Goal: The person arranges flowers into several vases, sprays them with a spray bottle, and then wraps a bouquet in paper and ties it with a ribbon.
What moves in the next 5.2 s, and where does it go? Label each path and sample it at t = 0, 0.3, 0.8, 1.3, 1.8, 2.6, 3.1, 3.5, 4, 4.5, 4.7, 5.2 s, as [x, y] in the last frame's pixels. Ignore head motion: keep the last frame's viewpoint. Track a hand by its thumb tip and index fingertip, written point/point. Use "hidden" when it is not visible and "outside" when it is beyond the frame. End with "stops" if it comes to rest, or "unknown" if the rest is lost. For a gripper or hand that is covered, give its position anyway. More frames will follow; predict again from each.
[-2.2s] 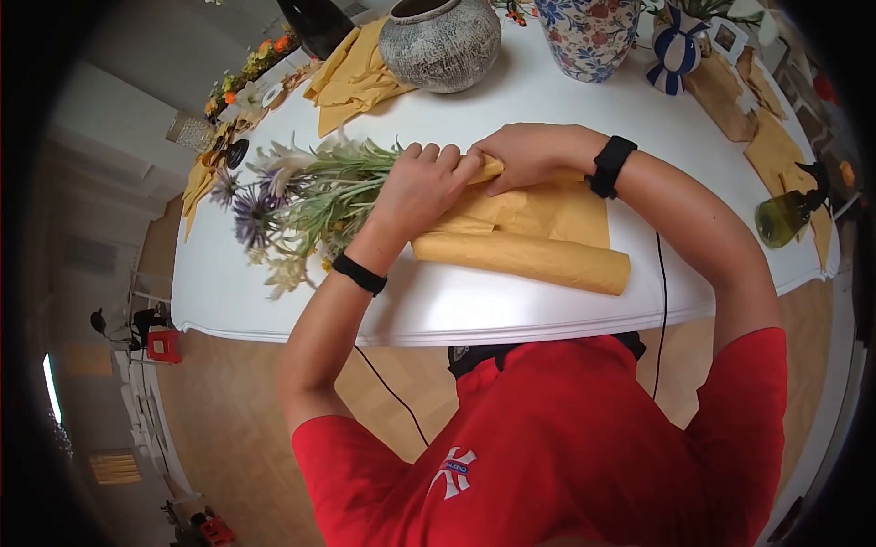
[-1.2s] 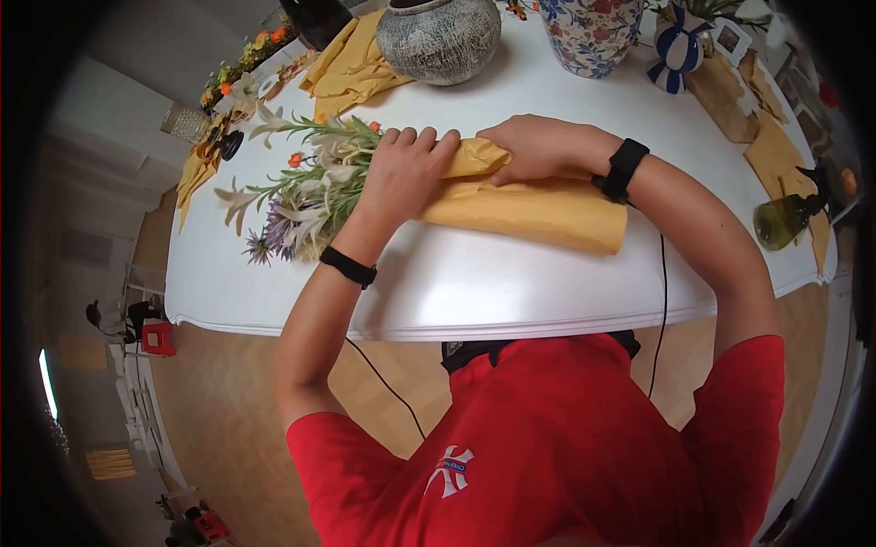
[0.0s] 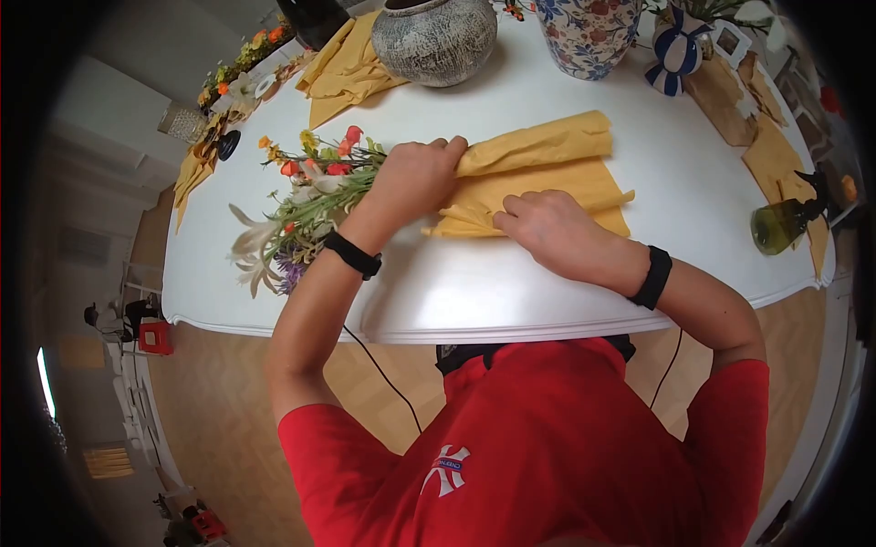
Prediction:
bouquet of mixed artificial flowers: [318, 198] [331, 211] [333, 187] [308, 194] [321, 181] [313, 205] [307, 200] [323, 207] [324, 205] [319, 205] [323, 210] [312, 206]
yellow wrapping paper sheet: [527, 171] [511, 177] [524, 201] [501, 180] [508, 182] [499, 170] [483, 144] [489, 153] [496, 160] [490, 162] [489, 165] [476, 170]
left hand: [449, 173]/[457, 150] [444, 182]/[454, 160] [451, 176]/[466, 151] [445, 184]/[449, 155] [443, 166]/[451, 154] [450, 172]/[456, 160] [445, 164]/[449, 135] [439, 167]/[445, 149] [462, 179]/[461, 156] [451, 177]/[458, 152] [458, 181]/[460, 156] [468, 195]/[455, 160]
right hand: [520, 236]/[517, 230] [509, 248]/[506, 221] [509, 193]/[485, 172] [510, 166]/[481, 143] [514, 198]/[497, 177] [533, 203]/[509, 174] [505, 144]/[486, 127] [509, 160]/[502, 143] [518, 167]/[499, 147] [510, 176]/[497, 152] [503, 178]/[497, 150] [474, 192]/[480, 158]

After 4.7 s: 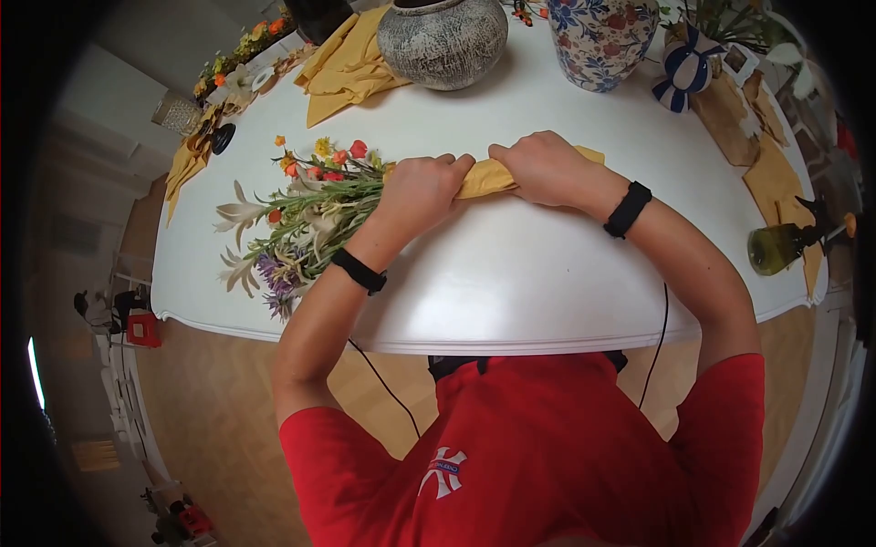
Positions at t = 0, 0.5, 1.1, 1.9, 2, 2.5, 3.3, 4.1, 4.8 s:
bouquet of mixed artificial flowers: [320, 216] [309, 211] [349, 199] [336, 207] [326, 209] [318, 216] [305, 215] [273, 223] [302, 215]
yellow wrapping paper sheet: [493, 176] [479, 180] [472, 180] [472, 177] [471, 177] [473, 166] [463, 151] [459, 171] [447, 155]
beige raffia ribbon: hidden hidden hidden [354, 16] [347, 12] [346, 53] [327, 210] [476, 169] [447, 156]
left hand: [461, 191]/[464, 166] [471, 206]/[459, 169] [348, 50]/[358, 40] [313, 3]/[307, 9] outside unknown
right hand: [507, 190]/[502, 161] [477, 204]/[484, 168] [481, 198]/[486, 169] [485, 194]/[487, 167] [485, 194]/[486, 167] [488, 175]/[484, 158] [485, 163]/[483, 146] [487, 184]/[459, 151] [481, 173]/[468, 150]

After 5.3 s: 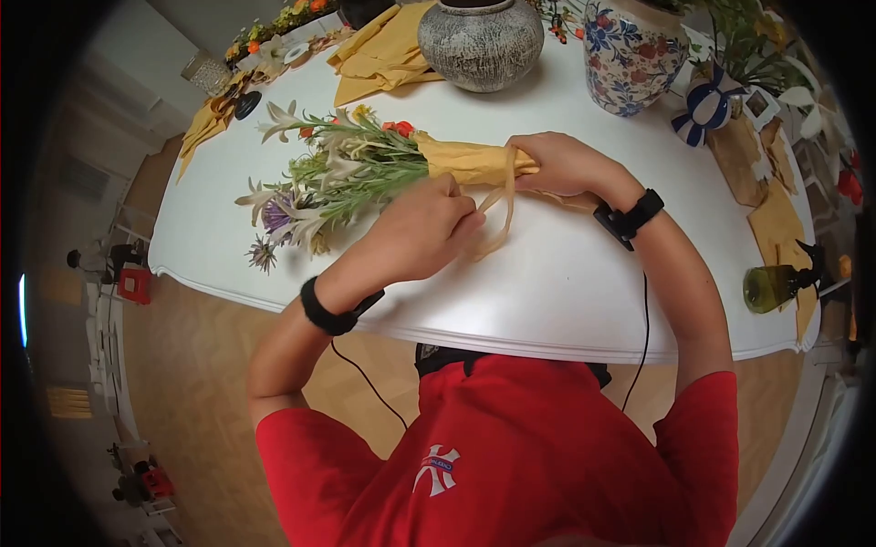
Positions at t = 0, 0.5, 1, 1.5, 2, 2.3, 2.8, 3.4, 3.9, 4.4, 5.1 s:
bouquet of mixed artificial flowers: [342, 178] [329, 165] [380, 185] [325, 159] [329, 167] [342, 156] [327, 171] [341, 173] [367, 175] stops
yellow wrapping paper sheet: [495, 164] [521, 183] [525, 182] [509, 178] [501, 188] [502, 170] [483, 154] [531, 189] [551, 184] stops
beige raffia ribbon: [509, 185] [521, 186] [511, 170] [515, 177] [509, 203] [507, 174] [490, 158] [516, 172] [522, 180] [520, 176] [528, 151]
left hand: [476, 222]/[463, 222] [511, 154]/[485, 163] [522, 60]/[492, 60] [523, 93]/[512, 85] [543, 105]/[546, 85] [481, 224]/[470, 221] [531, 187]/[531, 208] [491, 175]/[480, 170] [515, 243]/[507, 238] [494, 156]/[482, 157] [522, 177]/[503, 169]
right hand: [517, 185]/[509, 157] [518, 185]/[498, 158] [526, 186]/[513, 154] [524, 190]/[501, 148] [506, 205]/[500, 161] [507, 184]/[507, 161] [491, 161]/[488, 140] [520, 151]/[513, 150] [536, 140]/[526, 155] [535, 159]/[521, 159] [526, 147]/[523, 161]

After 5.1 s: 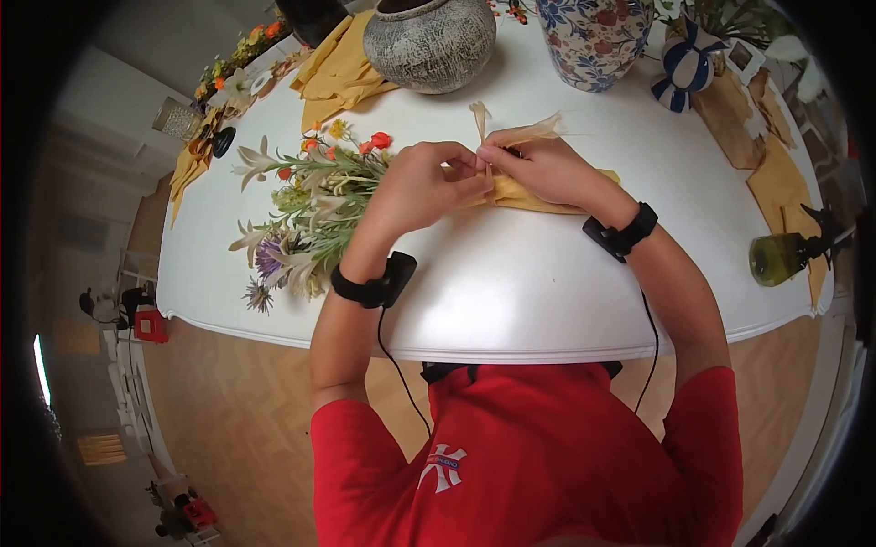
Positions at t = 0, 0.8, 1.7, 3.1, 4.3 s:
beige raffia ribbon: [489, 153] [489, 153] [484, 167] [490, 178] [497, 153]
left hand: [485, 183]/[467, 175] [480, 136]/[487, 162] [489, 154]/[503, 163] [493, 162]/[485, 154] [505, 172]/[494, 182]
right hand: [485, 150]/[487, 163] [488, 129]/[499, 145] [527, 110]/[512, 81] [488, 136]/[479, 140] [494, 124]/[491, 125]

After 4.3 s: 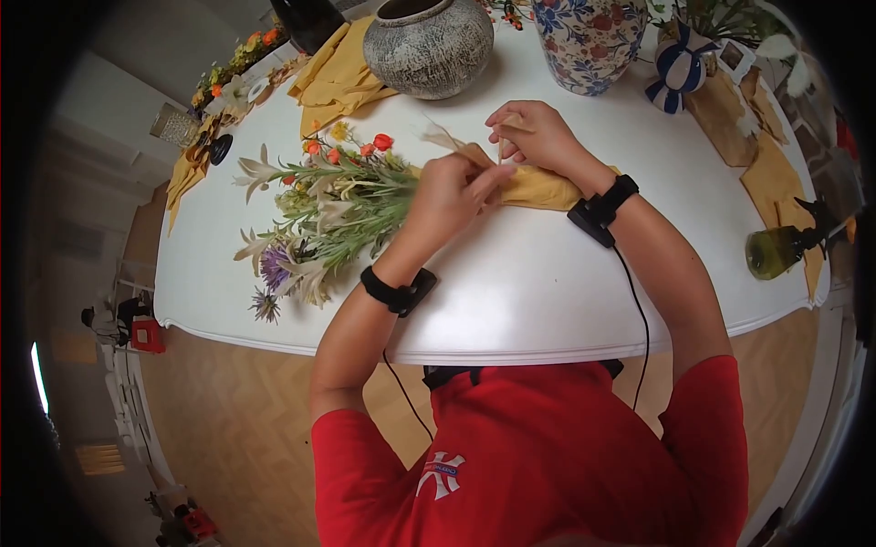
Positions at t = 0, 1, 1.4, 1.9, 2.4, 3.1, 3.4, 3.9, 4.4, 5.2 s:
bouquet of mixed artificial flowers: [342, 212] [342, 212] [342, 212] [342, 212] [342, 212] [342, 212] [342, 212] [342, 212] [342, 212] [292, 229]
yellow wrapping paper sheet: [531, 189] [531, 189] [531, 189] [531, 189] [531, 189] [531, 189] [531, 189] [531, 189] [531, 189] [487, 189]
beige raffia ribbon: [498, 157] [486, 164] [487, 162] [489, 165] [494, 168] [491, 168] [488, 168] [493, 170] stops
left hand: [507, 176]/[496, 186] [499, 154]/[500, 175] [494, 151]/[490, 149] [493, 166]/[471, 152] [497, 169]/[489, 162] [502, 176]/[495, 183] [504, 178]/[499, 193] [500, 182]/[493, 176] [490, 202]/[483, 179] [401, 201]/[412, 177]
right hand: [494, 128]/[490, 130] [503, 148]/[481, 139] [502, 159]/[490, 160] [498, 162]/[500, 159] [506, 165]/[504, 163] [510, 167]/[505, 164] [510, 171]/[505, 167] [509, 173]/[505, 168] [518, 164]/[515, 160] [556, 206]/[544, 165]

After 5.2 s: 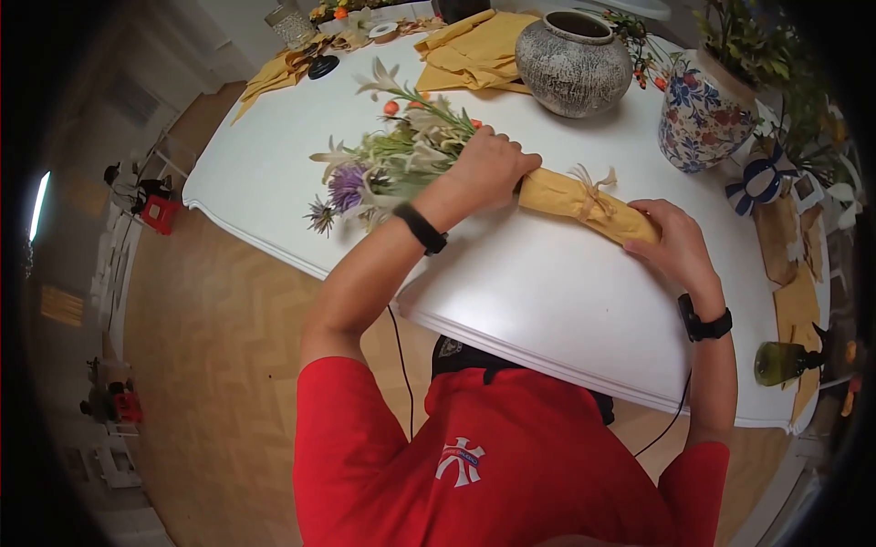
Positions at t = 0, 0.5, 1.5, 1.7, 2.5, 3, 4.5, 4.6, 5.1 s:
bouquet of mixed artificial flowers: [404, 157] [304, 119] [322, 119] [311, 127] [305, 123] [323, 74] stops
yellow wrapping paper sheet: [589, 206] [477, 146] [459, 150] [449, 160] [423, 148] [442, 139] stops
beige raffia ribbon: [591, 197] [447, 130] [423, 137] [410, 148] [382, 139] stops
yellow wrapping paper sheet: [468, 48] [468, 48] [468, 48] [468, 48] [468, 48] [468, 48] [454, 13] [473, 19] [648, 258]
left hand: [504, 183]/[522, 168] [373, 130]/[390, 115] [369, 132]/[387, 125] [360, 141]/[376, 133] [337, 138]/[352, 120] [422, 74]/[419, 50] outside outside [602, 336]/[621, 338]
right hand: [635, 246]/[638, 209] [539, 190]/[535, 148] [587, 202]/[582, 168] [601, 196]/[596, 166] [695, 145]/[703, 126] [688, 162]/[699, 140] [635, 194]/[633, 163] [627, 202]/[635, 152] [694, 257]/[726, 200]

